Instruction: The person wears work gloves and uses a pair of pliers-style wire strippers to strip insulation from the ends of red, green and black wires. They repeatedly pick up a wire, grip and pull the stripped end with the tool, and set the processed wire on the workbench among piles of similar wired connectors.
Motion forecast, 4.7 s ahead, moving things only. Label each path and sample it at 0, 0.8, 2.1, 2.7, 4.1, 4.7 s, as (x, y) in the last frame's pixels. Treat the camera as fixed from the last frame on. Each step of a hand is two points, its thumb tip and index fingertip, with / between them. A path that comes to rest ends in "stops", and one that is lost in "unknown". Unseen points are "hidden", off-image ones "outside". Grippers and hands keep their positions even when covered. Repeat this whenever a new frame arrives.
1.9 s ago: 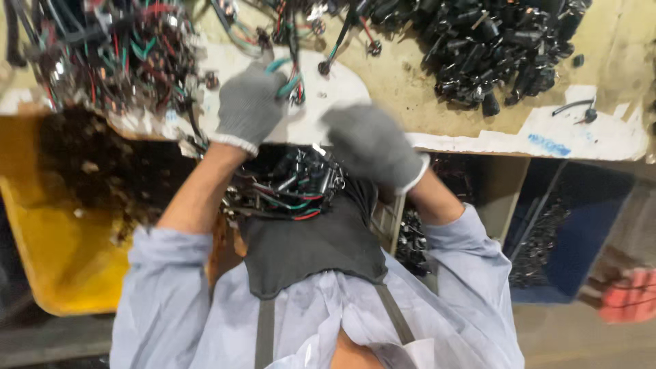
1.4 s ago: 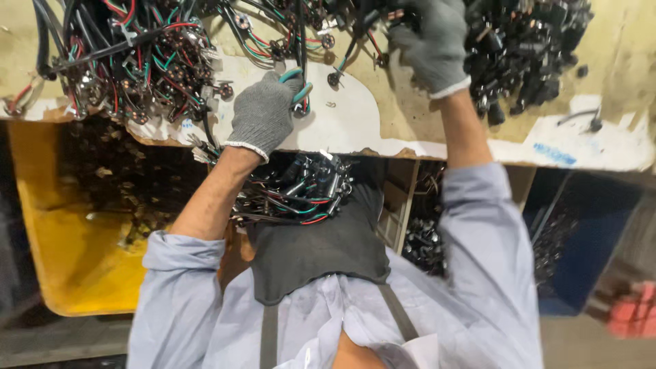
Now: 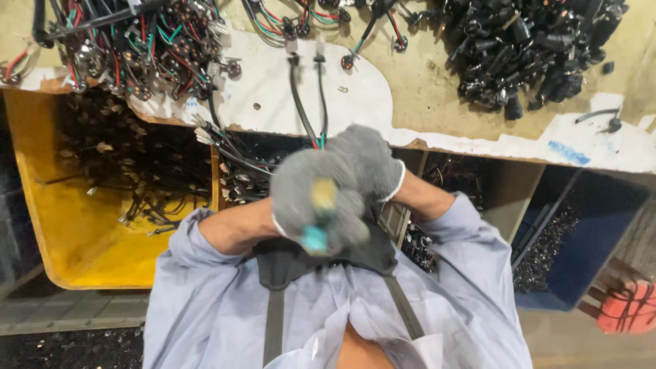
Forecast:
teal-handled pliers: (319, 215) (275, 139) (298, 98) (325, 132) (302, 82) (336, 106)
black cable with colored wires: hidden (327, 76) (317, 48) (361, 85) hidden hidden
left hand: (346, 214)/(340, 188) (305, 141)/(297, 141) (303, 112)/(307, 103) (345, 148)/(353, 130) (310, 93)/(311, 83) (337, 113)/(330, 105)
right hand: (325, 175)/(325, 157) (329, 127)/(348, 122) outside (330, 176)/(332, 126) (430, 21)/outside (470, 113)/(433, 99)

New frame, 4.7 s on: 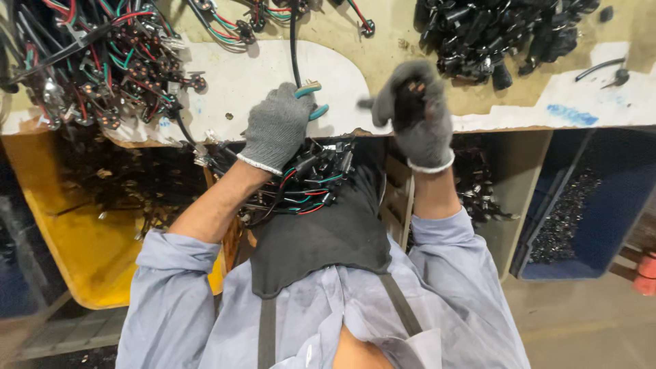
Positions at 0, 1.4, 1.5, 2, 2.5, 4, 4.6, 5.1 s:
teal-handled pliers: (313, 101) (313, 259) (365, 241) (327, 34) (278, 78) (286, 142) (312, 286) (279, 169)
black cable with colored wires: (294, 51) (265, 125) (232, 172) hidden hidden hidden hidden hidden
black cable with colored wires: hidden hidden hidden hidden (290, 28) (316, 90) (272, 133) hidden
black key switch barrel: hidden hidden hidden hidden (470, 32) (336, 170) hidden hidden
left hand: (314, 109)/(306, 101) (331, 265)/(344, 249) (362, 264)/(374, 245) (357, 55)/(328, 39) (297, 102)/(280, 82) (322, 169)/(322, 157) (336, 270)/(343, 247) unknown
right hand: (437, 94)/(399, 83) (316, 196)/(311, 177) (312, 205)/(303, 190) (447, 34)/(443, 19) (440, 6)/(449, 6) (325, 205)/(324, 148) (311, 203)/(306, 182) (306, 174)/(304, 153)

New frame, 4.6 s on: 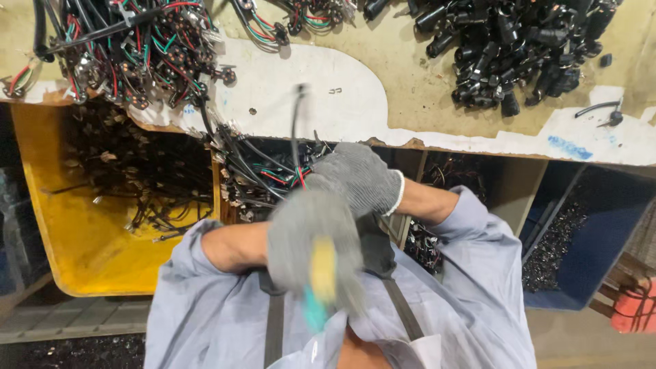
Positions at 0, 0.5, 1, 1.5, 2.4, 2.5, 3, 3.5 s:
teal-handled pliers: (320, 285) (297, 168) (279, 76) (284, 65) (159, 178) (279, 207) (310, 3) (290, 87)
black cable with colored wires: hidden hidden (279, 21) (282, 21) (337, 104) (321, 115) hidden hidden
right hand: (322, 205)/(320, 184) (323, 176)/(324, 155) unknown

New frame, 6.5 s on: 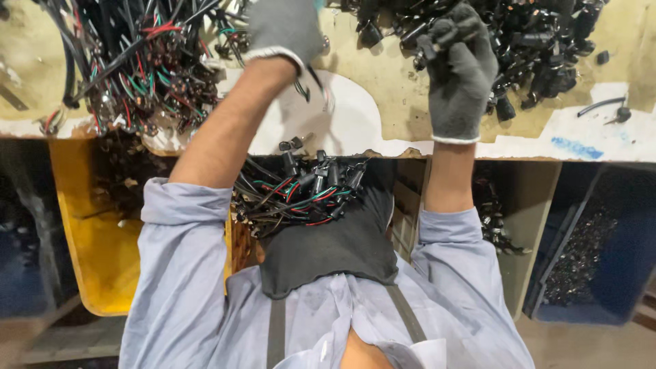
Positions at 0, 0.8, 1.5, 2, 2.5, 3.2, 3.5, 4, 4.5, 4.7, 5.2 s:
teal-handled pliers: (318, 5) (276, 86) (266, 115) (299, 155) (349, 326) (291, 120) (297, 107) (280, 109) (284, 115) (288, 121) (305, 147)
black cable with colored wires: hidden (314, 50) (322, 72) (350, 124) (265, 180) hidden hidden hidden hidden hidden hidden
black cable with colored wires: hidden hidden hidden hidden hidden (332, 86) (342, 81) (333, 78) (334, 88) (332, 92) (359, 104)
black key switch barrel: (445, 35) (394, 90) (357, 131) (338, 172) hidden hidden hidden hidden hidden hidden hidden
black key switch barrel: hidden hidden hidden hidden hidden hidden hidden (388, 115) (367, 148) (365, 154) (345, 179)
left hand: (331, 39)/(309, 28) (290, 98)/(284, 89) (283, 126)/(285, 112) (314, 164)/(313, 141) (325, 308)/(348, 287) (293, 131)/(281, 121) (286, 115)/(290, 109) (276, 122)/(285, 113) (281, 123)/(283, 118) (284, 147)/(288, 127) (320, 168)/(328, 140)
right hand: (453, 44)/(460, 11) (324, 110)/(334, 107) (336, 134)/(349, 121) (314, 194)/(319, 154) (320, 225)/(311, 206) (350, 25)/(375, 13) (369, 29)/(389, 9) (378, 125)/(373, 107) (343, 155)/(356, 143) (342, 156)/(355, 146) (323, 197)/(333, 158)

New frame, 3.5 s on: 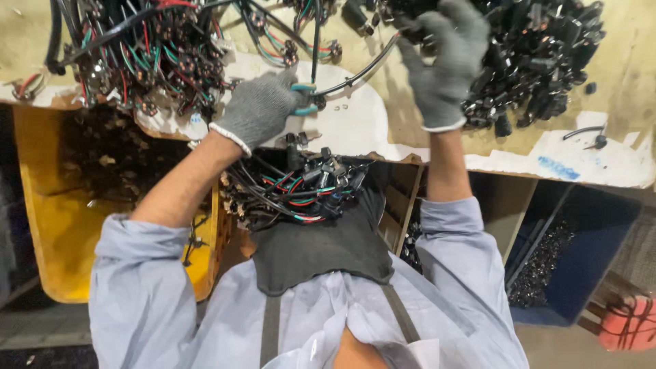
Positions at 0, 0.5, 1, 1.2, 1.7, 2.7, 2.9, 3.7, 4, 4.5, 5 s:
teal-handled pliers: (304, 99) (287, 100) (290, 106) (293, 113) (318, 143) (324, 81) (280, 91) (248, 83) (310, 131) (311, 148) (325, 151)
black cable with colored wires: (354, 79) (344, 75) (344, 85) (341, 88) (377, 106) hidden hidden hidden hidden hidden hidden
black cable with colored wires: (316, 39) (316, 39) (316, 39) (316, 39) (316, 39) (317, 38) (303, 54) (299, 55) (324, 92) (308, 100) (323, 105)
black key switch barrel: hidden (402, 121) (375, 151) (372, 156) (353, 180) hidden hidden hidden hidden hidden hidden
black key switch barrel: hidden hidden hidden hidden hidden hidden hidden (353, 138) (348, 152) (354, 168) (352, 170)
left hand: (292, 107)/(297, 101) (281, 112)/(291, 104) (286, 114)/(288, 109) (286, 139)/(291, 118) (332, 167)/(341, 139) (348, 100)/(320, 100) (302, 110)/(295, 110) (301, 115)/(302, 96) (331, 151)/(335, 128) (334, 170)/(341, 146) (341, 167)/(350, 149)
right hand: (394, 33)/(419, 15) (391, 130)/(388, 110) (350, 155)/(365, 144) (348, 155)/(363, 147) (330, 196)/(343, 158) (322, 195)/(324, 164) (338, 26)/outside (337, 129)/(349, 119) (321, 177)/(322, 130) (329, 202)/(342, 157) (333, 196)/(327, 153)

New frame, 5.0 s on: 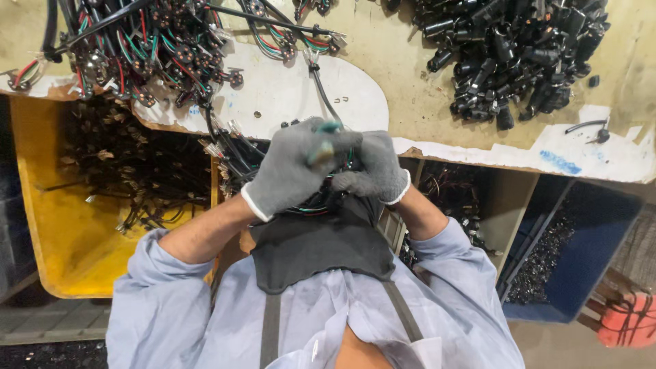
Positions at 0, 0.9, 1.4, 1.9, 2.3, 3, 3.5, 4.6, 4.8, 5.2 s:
teal-handled pliers: (325, 142) outside (271, 11) (275, 28) (278, 42) (279, 89) (278, 95) (304, 141) (305, 143) (231, 123)
black cable with colored wires: hidden hidden hidden hidden (363, 53) (322, 51) (319, 56) (351, 119) (354, 119) (358, 117)
black key switch barrel: hidden hidden hidden (423, 58) (514, 120) (405, 85) (394, 133) (350, 173) (352, 172) (349, 167)
left hand: (341, 159)/(350, 140) (253, 0)/outside unknown
right hand: (333, 189)/(327, 145) (318, 212)/(320, 180) unknown

